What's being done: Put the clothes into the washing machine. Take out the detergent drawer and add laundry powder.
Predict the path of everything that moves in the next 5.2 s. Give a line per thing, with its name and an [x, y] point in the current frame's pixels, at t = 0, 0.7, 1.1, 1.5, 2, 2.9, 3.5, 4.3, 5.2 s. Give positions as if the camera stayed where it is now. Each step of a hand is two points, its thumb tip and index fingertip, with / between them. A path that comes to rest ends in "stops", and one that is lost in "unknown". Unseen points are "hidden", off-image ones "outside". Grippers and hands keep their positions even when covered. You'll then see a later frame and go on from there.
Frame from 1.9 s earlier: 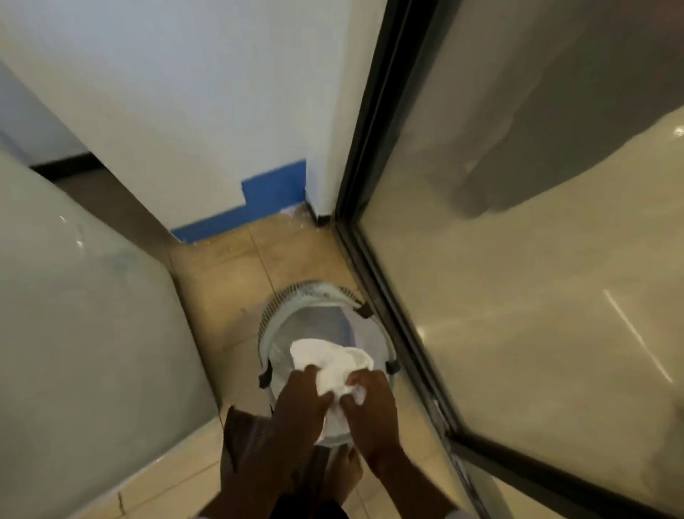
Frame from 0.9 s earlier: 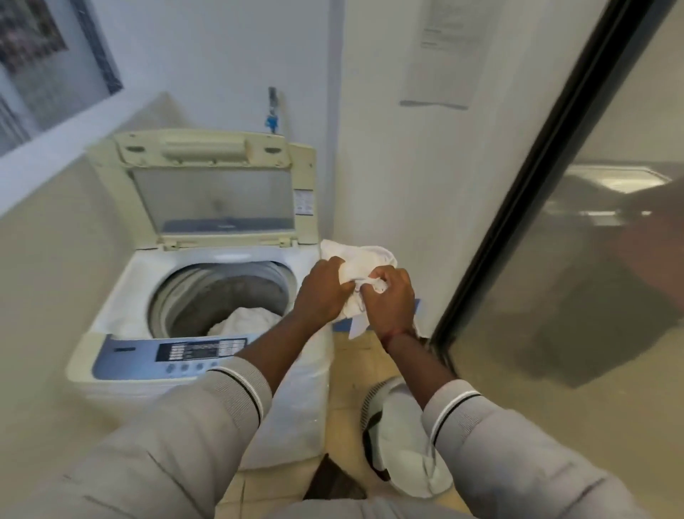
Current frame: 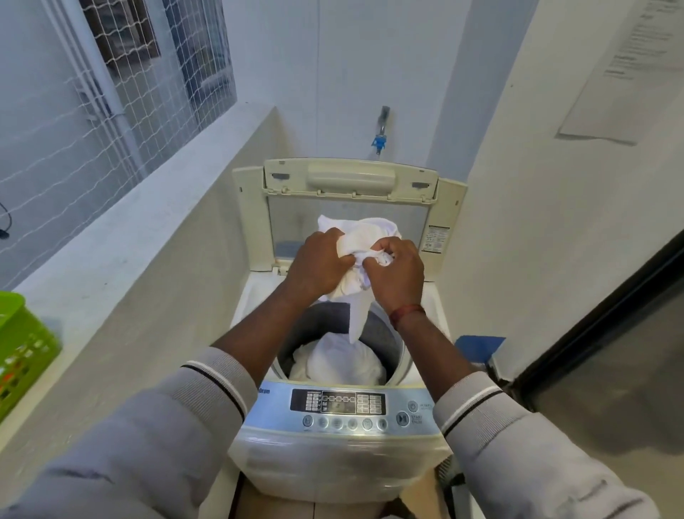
white cloth: [359, 251] [345, 360] [345, 360] [345, 360] [345, 360] [345, 360] [345, 360] [345, 360] hidden
white detergent drawer: hidden [344, 285] [344, 285] [344, 285] [344, 285] [345, 282] [344, 289] [342, 299] [163, 268]
left hand: [357, 254]/[343, 241] [335, 340]/[325, 312] [349, 336]/[337, 313] [342, 333]/[341, 335] [325, 280]/[335, 291] [325, 279]/[338, 286] [322, 292]/[331, 296] [306, 298]/[327, 303] [126, 312]/[150, 301]
right hand: [369, 259]/[373, 250] [350, 342]/[368, 313] [362, 333]/[373, 306] [362, 328]/[365, 325] [376, 287]/[356, 297] [367, 277]/[345, 282] [366, 283]/[342, 292] [364, 296]/[347, 295] [212, 242]/[201, 253]

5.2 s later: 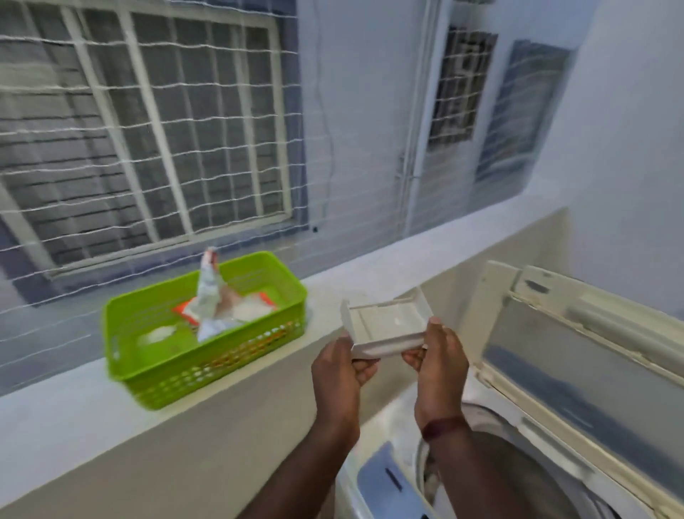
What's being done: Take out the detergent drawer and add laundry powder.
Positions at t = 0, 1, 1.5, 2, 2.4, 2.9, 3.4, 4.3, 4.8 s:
white detergent drawer: [388, 323] [347, 292] [321, 267] stops
metal spoon: hidden [256, 310] [256, 310] [254, 319] [245, 315] [241, 301] [236, 308] [354, 262] [362, 273]
left hand: [348, 340]/[365, 342] [351, 312]/[322, 296] [295, 335]/[282, 297] [200, 319]/[193, 314] [194, 312]/[189, 309] [203, 317]/[211, 308] [203, 319]/[204, 313] [209, 317]/[206, 303] [203, 323]/[199, 317]
right hand: [435, 323]/[421, 326] [381, 271]/[378, 291] [277, 262]/[272, 249] [267, 312]/[261, 307] [264, 309]/[259, 305] [262, 295]/[248, 297] [254, 299]/[242, 309] [376, 263]/[367, 269] [385, 276]/[373, 277]

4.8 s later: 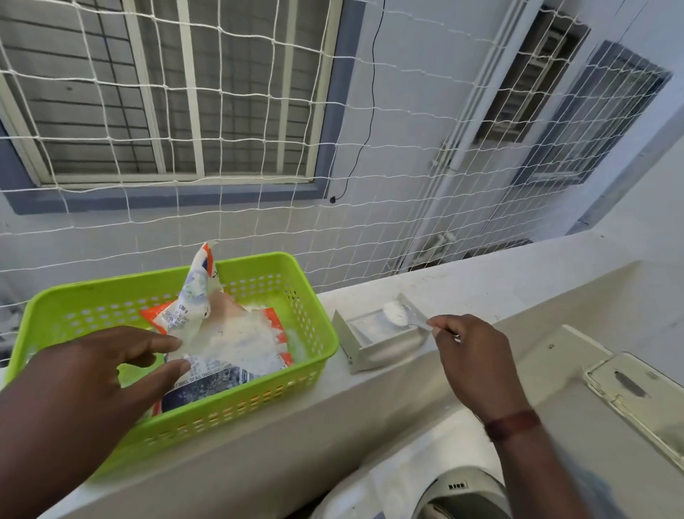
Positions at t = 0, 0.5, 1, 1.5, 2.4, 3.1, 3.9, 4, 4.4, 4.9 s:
white detergent drawer: [381, 335] [381, 335] [381, 335] [381, 335] [381, 335] [381, 335] [381, 335] [381, 335] [401, 337] [409, 337]
metal spoon: [415, 322] [393, 332] [434, 313] [430, 315] [424, 319] [256, 324] [280, 358] stops
left hand: [173, 366]/[174, 341] [170, 365]/[171, 337] [173, 370]/[172, 341] [168, 366]/[170, 338] [173, 360]/[174, 339] [180, 358]/[178, 345] [259, 360]/[264, 343] [344, 390]/[349, 366] [403, 377]/[368, 316] [372, 353]/[365, 317]
right hand: [442, 330]/[424, 325] [418, 336]/[399, 330] [464, 325]/[448, 321] [458, 327]/[444, 317] [455, 330]/[444, 319] [285, 316]/[264, 316] [376, 289]/[378, 273] [402, 291]/[405, 275] [434, 311]/[433, 299] [450, 318]/[437, 337]

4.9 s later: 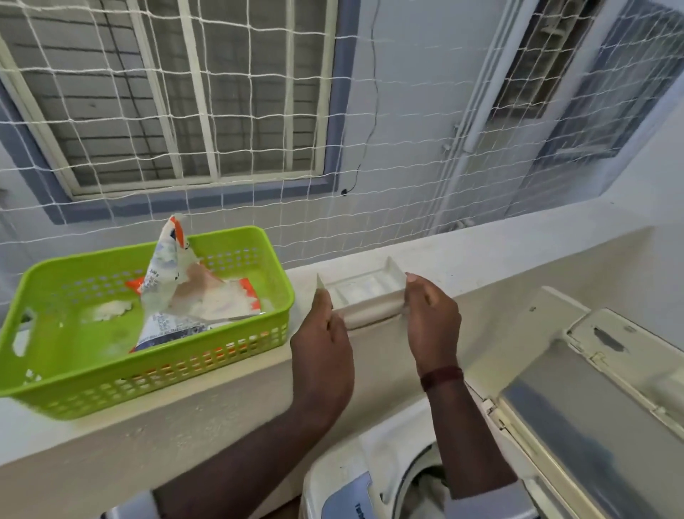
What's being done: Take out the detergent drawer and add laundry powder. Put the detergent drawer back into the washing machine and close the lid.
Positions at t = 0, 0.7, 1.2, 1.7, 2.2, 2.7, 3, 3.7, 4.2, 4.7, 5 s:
white detergent drawer: [364, 294] [516, 511] outside outside outside outside outside outside outside stops
left hand: [335, 312]/[329, 280] [466, 482]/[466, 455] outside outside/[528, 510] [538, 503]/[542, 500] [541, 499]/[538, 498] [544, 498]/[546, 500] [547, 500]/[549, 502] [547, 500]/[544, 504] [541, 495]/[538, 501] [538, 499]/[539, 498]
right hand: [415, 280]/[402, 298] outside outside outside outside outside outside outside outside outside outside

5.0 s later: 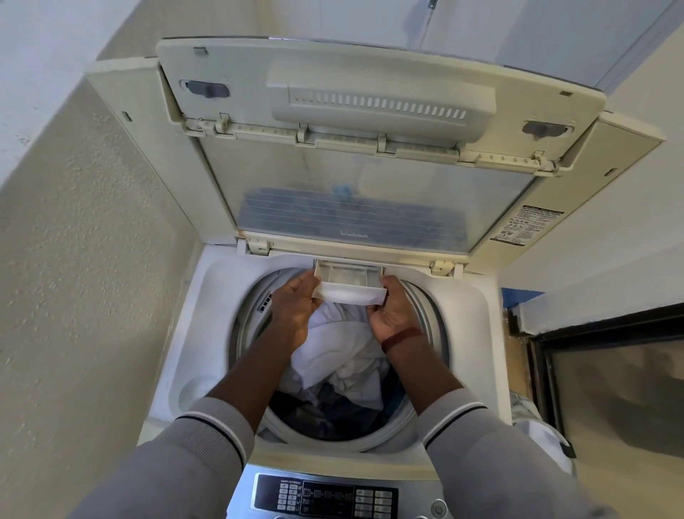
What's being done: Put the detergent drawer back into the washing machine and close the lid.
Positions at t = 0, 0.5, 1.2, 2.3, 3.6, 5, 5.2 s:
washing machine lid: [361, 171] [361, 171] [361, 171] [361, 171] [368, 181] [344, 341] [343, 362]
left hand: [321, 278]/[323, 275] [321, 278]/[311, 283] [301, 258]/[343, 266] [283, 255]/[318, 270] [368, 100]/[346, 6] [294, 455]/[294, 443] [296, 485]/[294, 472]
right hand: [375, 279]/[378, 279] [382, 280]/[376, 279] [404, 264]/[361, 273] [423, 288]/[377, 287] [441, 120]/[483, 32] [404, 452]/[387, 419] [388, 484]/[372, 449]

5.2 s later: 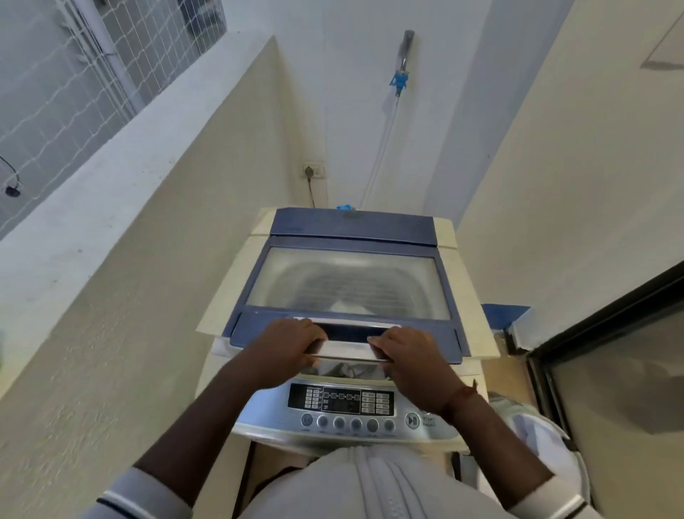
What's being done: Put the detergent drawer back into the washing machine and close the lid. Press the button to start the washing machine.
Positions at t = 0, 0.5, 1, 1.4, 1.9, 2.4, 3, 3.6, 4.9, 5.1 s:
left hand: [320, 360]/[319, 351] [323, 373]/[321, 372] [321, 370]/[323, 369] [321, 366]/[329, 367] [325, 382]/[327, 354] [313, 408]/[312, 366] [308, 455]/[290, 404] [296, 459]/[275, 407] [289, 462]/[275, 411] [288, 466]/[274, 415]
right hand: [383, 367]/[370, 344] [372, 381]/[366, 366] [366, 376]/[365, 373] [369, 373]/[364, 364] [369, 382]/[366, 356] [358, 398]/[369, 360] [408, 465]/[433, 419] [407, 451]/[428, 409] [403, 485]/[427, 433] [402, 484]/[426, 433]

